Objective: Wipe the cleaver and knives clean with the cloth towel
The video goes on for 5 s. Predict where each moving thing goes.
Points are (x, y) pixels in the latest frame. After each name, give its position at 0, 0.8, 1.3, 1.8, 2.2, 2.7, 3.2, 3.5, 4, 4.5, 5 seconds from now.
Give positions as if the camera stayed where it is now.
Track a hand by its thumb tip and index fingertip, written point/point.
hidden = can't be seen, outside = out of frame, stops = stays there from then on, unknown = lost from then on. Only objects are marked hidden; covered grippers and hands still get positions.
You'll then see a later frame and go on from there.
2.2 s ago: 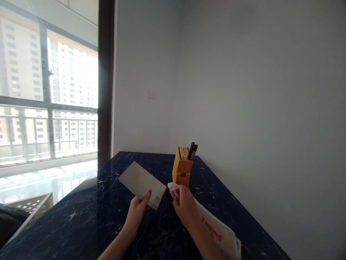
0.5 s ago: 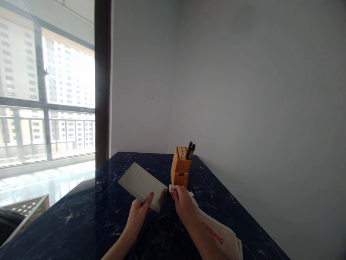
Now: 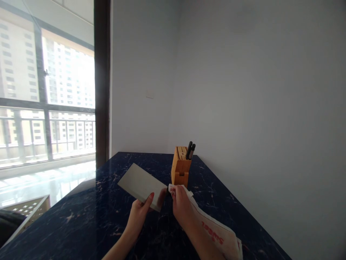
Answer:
white cloth towel with red lettering: (214, 232) (213, 230) (214, 231) (221, 234) (224, 236) (224, 235) (216, 233) (217, 233) (223, 236) (221, 236) (217, 234)
left hand: (155, 196)/(157, 196) (156, 196)/(158, 195) (158, 197)/(159, 198) (150, 192)/(150, 192) (147, 192)/(147, 191) (149, 192)/(149, 191) (158, 197)/(159, 197) (157, 196)/(160, 198) (151, 192)/(152, 192) (152, 193)/(152, 193) (156, 197)/(159, 197)
right hand: (176, 195)/(170, 192) (174, 195)/(170, 195) (177, 193)/(172, 192) (185, 198)/(180, 197) (185, 198)/(182, 198) (182, 201)/(179, 199) (176, 197)/(172, 195) (179, 194)/(175, 193) (184, 197)/(181, 199) (181, 199)/(176, 199) (179, 196)/(175, 195)

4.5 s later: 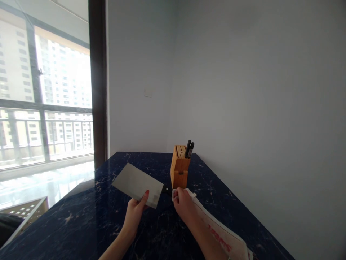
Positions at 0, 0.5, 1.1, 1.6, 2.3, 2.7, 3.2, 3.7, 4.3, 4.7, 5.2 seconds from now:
steel cleaver with black handle: (144, 186) (149, 189) (132, 185) (148, 185) (196, 127) (189, 133) (181, 134) (176, 142) stops
white cloth towel with red lettering: (220, 233) (216, 231) (218, 230) (195, 224) (189, 222) (188, 220) (185, 220) (178, 211) (181, 211) (182, 213) (195, 220)
small knife with black handle: (188, 149) (188, 149) (188, 149) (188, 149) (188, 149) (188, 149) (188, 149) (188, 149) (186, 147) (197, 118) (153, 185)
left hand: (151, 193)/(151, 192) (155, 196)/(158, 196) (133, 189)/(133, 186) (147, 191)/(149, 186) (153, 192)/(159, 203) (152, 192)/(158, 203) (151, 193)/(158, 204) (149, 191)/(157, 202) (150, 192)/(157, 199) (150, 192)/(157, 198) (157, 197)/(163, 189)
right hand: (180, 198)/(176, 197) (178, 194)/(174, 194) (176, 204)/(172, 206) (175, 181)/(171, 179) (213, 106)/(209, 109) (201, 109)/(198, 117) (183, 115)/(185, 120) (172, 135)/(180, 137) (186, 144)/(187, 143) (208, 107)/(208, 106) (168, 190)/(170, 192)

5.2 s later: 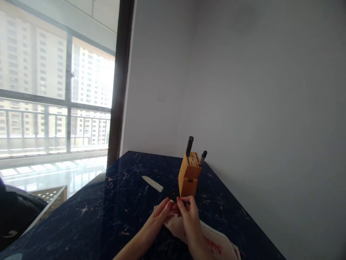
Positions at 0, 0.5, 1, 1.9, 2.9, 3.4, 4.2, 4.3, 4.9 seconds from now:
white cloth towel with red lettering: (207, 235) (205, 232) (205, 227) (211, 231) (217, 234) (218, 236) (212, 233) stops
small knife with black handle: (163, 190) (154, 180) (162, 195) (166, 203) (169, 213) stops
left hand: (167, 203)/(173, 195) (158, 189)/(161, 194) (157, 205)/(158, 216) (161, 211)/(160, 226) (164, 218)/(161, 234) stops
right hand: (179, 197)/(180, 199) (174, 209)/(170, 205) (175, 222)/(171, 211) (182, 206)/(179, 200) (186, 203)/(183, 199) (189, 200)/(188, 197) (177, 213)/(174, 210) (176, 214)/(172, 211) (177, 214)/(175, 211)

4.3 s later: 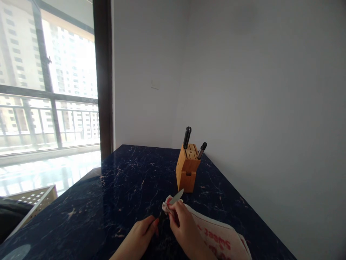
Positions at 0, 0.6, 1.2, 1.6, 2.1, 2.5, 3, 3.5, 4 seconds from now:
white cloth towel with red lettering: (213, 233) (214, 233) (220, 235) (225, 235) (212, 234) stops
left hand: (159, 218)/(157, 235) (160, 219)/(158, 235) (161, 220)/(160, 237) (161, 218)/(159, 236) (160, 217)/(159, 233) (160, 219)/(160, 230) (159, 219)/(160, 228) stops
right hand: (174, 214)/(170, 210) (175, 213)/(173, 211) (183, 204)/(179, 202) (193, 194)/(192, 190) (171, 213)/(165, 207) (170, 213)/(166, 211) (170, 213)/(165, 209) stops

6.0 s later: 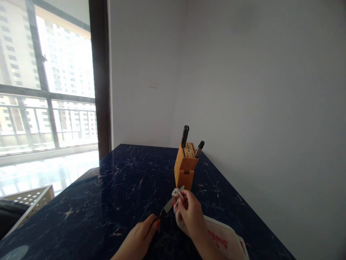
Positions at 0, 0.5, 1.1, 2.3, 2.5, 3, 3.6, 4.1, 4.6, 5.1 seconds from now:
left hand: (159, 220)/(159, 232) (158, 220)/(160, 232) (159, 220)/(159, 231) (158, 220)/(160, 222) (159, 220)/(161, 219) (158, 220)/(161, 217) (157, 223)/(160, 216) (157, 221)/(160, 219) stops
right hand: (181, 199)/(178, 194) (184, 196)/(182, 192) (170, 212)/(166, 207) (178, 201)/(175, 200) (172, 208)/(167, 206) (171, 208)/(167, 206) (188, 192)/(187, 192) (185, 197)/(182, 195) (186, 196)/(185, 196) (180, 202)/(177, 202)

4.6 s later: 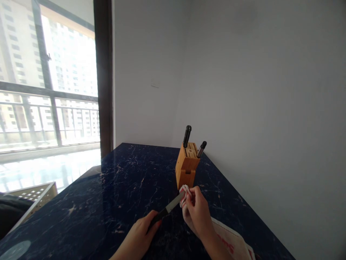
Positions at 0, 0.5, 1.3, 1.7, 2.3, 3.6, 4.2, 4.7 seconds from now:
white cloth towel with red lettering: (222, 235) (218, 233) (218, 235) (218, 233) (213, 234) (210, 234) stops
small knife with black handle: (167, 209) (166, 208) (166, 206) (166, 205) (165, 203) (163, 202) (165, 204) (165, 205)
left hand: (159, 221)/(162, 220) (159, 219)/(161, 221) (160, 218)/(161, 221) (161, 218)/(162, 221) (161, 216)/(164, 214) (161, 217)/(165, 214) (162, 221)/(167, 215) (159, 223)/(164, 210)
right hand: (188, 195)/(186, 195) (182, 202)/(179, 201) (184, 197)/(182, 195) (184, 203)/(177, 198) (182, 202)/(178, 200) (173, 210)/(168, 206) (173, 210)/(167, 207) (173, 210)/(167, 209)

